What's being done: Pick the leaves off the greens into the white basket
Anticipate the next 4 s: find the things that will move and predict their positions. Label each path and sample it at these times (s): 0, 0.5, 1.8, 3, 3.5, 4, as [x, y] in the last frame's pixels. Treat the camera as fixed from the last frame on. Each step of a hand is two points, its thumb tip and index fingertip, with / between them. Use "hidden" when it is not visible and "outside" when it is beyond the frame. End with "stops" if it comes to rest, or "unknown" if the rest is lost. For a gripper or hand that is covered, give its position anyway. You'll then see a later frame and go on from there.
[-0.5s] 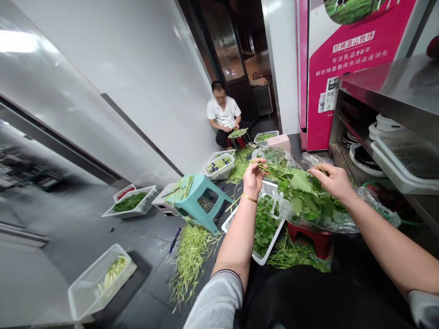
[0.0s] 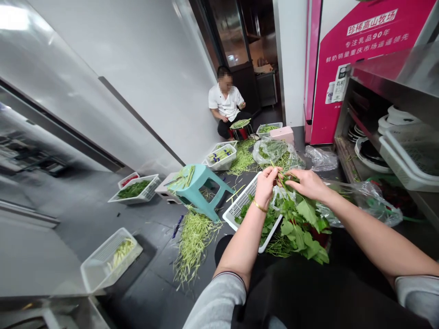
bunch of leafy green stalks: [296, 212] [293, 216] [278, 217] [271, 219] [265, 218] [262, 209]
left hand: [279, 168]/[282, 170] [280, 174]/[281, 178] [274, 186]/[273, 194] [262, 196]/[260, 200] [259, 196]/[258, 200] [253, 191]/[253, 191]
right hand: [287, 182]/[284, 176] [284, 183]/[286, 182] [281, 187]/[284, 193] [265, 203]/[267, 206] [260, 204]/[263, 205] [266, 183]/[268, 186]

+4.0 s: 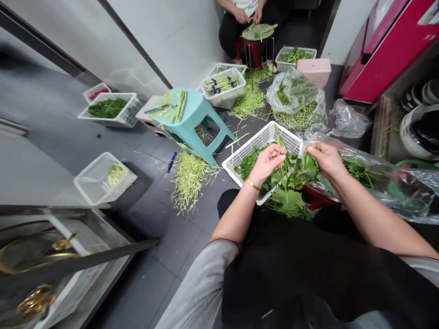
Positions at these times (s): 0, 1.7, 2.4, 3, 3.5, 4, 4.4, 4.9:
bunch of leafy green stalks: [289, 181] [249, 171] [271, 195] [286, 203] [283, 194] [276, 192] [277, 194] [284, 197]
left hand: [288, 156]/[284, 155] [241, 154]/[249, 159] [282, 189]/[283, 182] [300, 198]/[294, 202] [294, 191]/[288, 195] [288, 186]/[282, 190] [285, 183]/[281, 188] [296, 191]/[292, 192]
right hand: [304, 146]/[302, 151] [293, 207]/[289, 208] [315, 203]/[306, 199] [306, 197]/[303, 195] [292, 145]/[292, 139] [311, 134]/[310, 127] [297, 170]/[291, 160] [294, 164]/[290, 156]

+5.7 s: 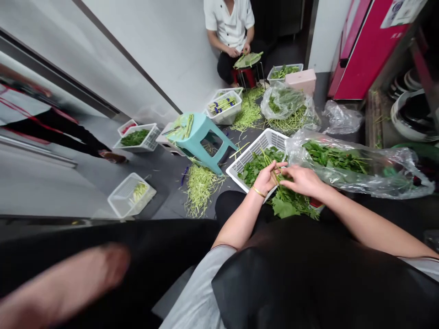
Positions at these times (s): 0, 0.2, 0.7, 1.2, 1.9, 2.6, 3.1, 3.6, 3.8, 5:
bunch of leafy green stalks: [285, 189] [286, 185] [290, 185] [284, 181] [284, 187] [286, 193] [281, 198] [281, 192] [282, 189] [271, 177]
left hand: [276, 159]/[286, 164] [276, 159]/[285, 167] [276, 164]/[276, 166] [280, 164]/[280, 166] [290, 175]/[286, 177] unknown
right hand: [284, 180]/[283, 174] [285, 181]/[286, 184] [297, 171]/[294, 175] [281, 173]/[282, 178] [290, 158]/[295, 165] [285, 185]/[283, 186] [282, 183]/[282, 185] [292, 168]/[295, 169] [287, 170]/[291, 175] [278, 167]/[281, 171]

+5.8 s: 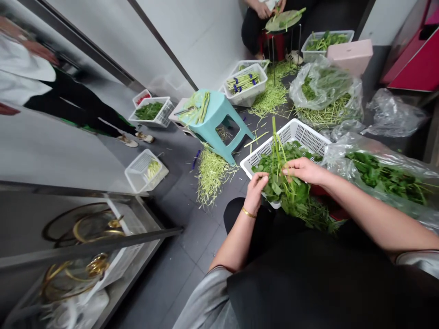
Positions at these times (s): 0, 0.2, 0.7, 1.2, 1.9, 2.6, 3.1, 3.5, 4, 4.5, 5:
bunch of leafy green stalks: [285, 181] [298, 192] [308, 216] [315, 209] [318, 215] [328, 209] [316, 206] [328, 203] [334, 219] [326, 210] [329, 209]
left hand: [268, 178]/[269, 177] [293, 181]/[288, 176] [323, 196]/[312, 199] [309, 182]/[302, 184] [308, 178]/[304, 181] [337, 190]/[329, 189] [285, 173]/[285, 173] [313, 185]/[310, 181] [303, 170]/[302, 176] [330, 204]/[324, 190] [332, 208]/[329, 202]
right hand: [280, 173]/[285, 180] [293, 184]/[299, 190] [329, 177]/[323, 181] [335, 184]/[330, 189] [325, 201]/[324, 201] [330, 204]/[328, 208] [368, 240]/[363, 241] [329, 208]/[327, 201] [349, 226]/[329, 205] [331, 195]/[329, 199] [361, 190]/[360, 197]

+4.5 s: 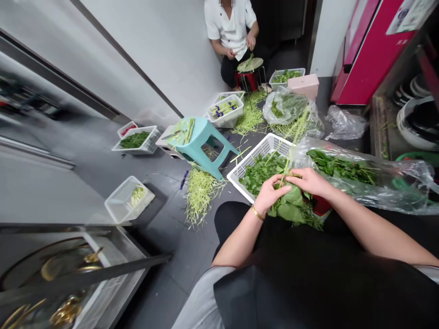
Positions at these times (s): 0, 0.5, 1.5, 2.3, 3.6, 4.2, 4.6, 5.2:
bunch of leafy green stalks: [288, 192] [291, 191] [287, 192] [285, 202] [258, 183] [234, 174] [252, 182] [284, 201]
left hand: [287, 185]/[286, 178] [290, 188]/[291, 187] [286, 191]/[288, 194] [288, 184]/[284, 186] [248, 167]/[247, 172] [230, 165]/[231, 172] [249, 169]/[248, 175] [284, 186]/[283, 190]
right hand: [288, 179]/[290, 184] [307, 172]/[310, 179] [293, 178]/[292, 179] [284, 192]/[289, 193] [261, 179]/[265, 181] [260, 158]/[262, 156] [257, 182]/[260, 185] [283, 199]/[289, 200]

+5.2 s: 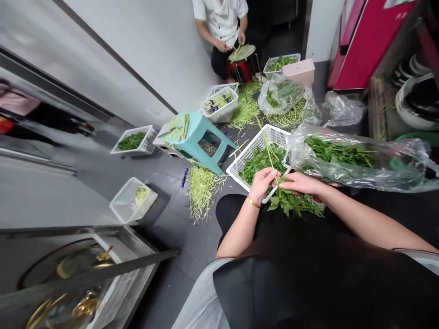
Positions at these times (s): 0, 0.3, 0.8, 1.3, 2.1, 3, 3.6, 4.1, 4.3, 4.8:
bunch of leafy green stalks: [281, 186] [286, 184] [278, 185] [274, 183] [263, 171] [271, 175] [266, 172] [262, 173] [267, 174] [275, 175]
left hand: [281, 171]/[280, 176] [290, 180]/[285, 178] [281, 175]/[279, 174] [272, 169]/[271, 168] [266, 173]/[265, 175] [266, 184]/[264, 185] [271, 182]/[270, 186] [273, 181]/[273, 184] [275, 183]/[274, 188] [273, 186]/[271, 192]
right hand: [281, 183]/[287, 185] [286, 175]/[293, 182] [280, 184]/[282, 187] [276, 187]/[275, 190] [271, 175]/[272, 181] [286, 173]/[288, 180] [280, 184]/[276, 185] [285, 196]/[282, 200] [284, 195]/[280, 196] [280, 188]/[282, 191]

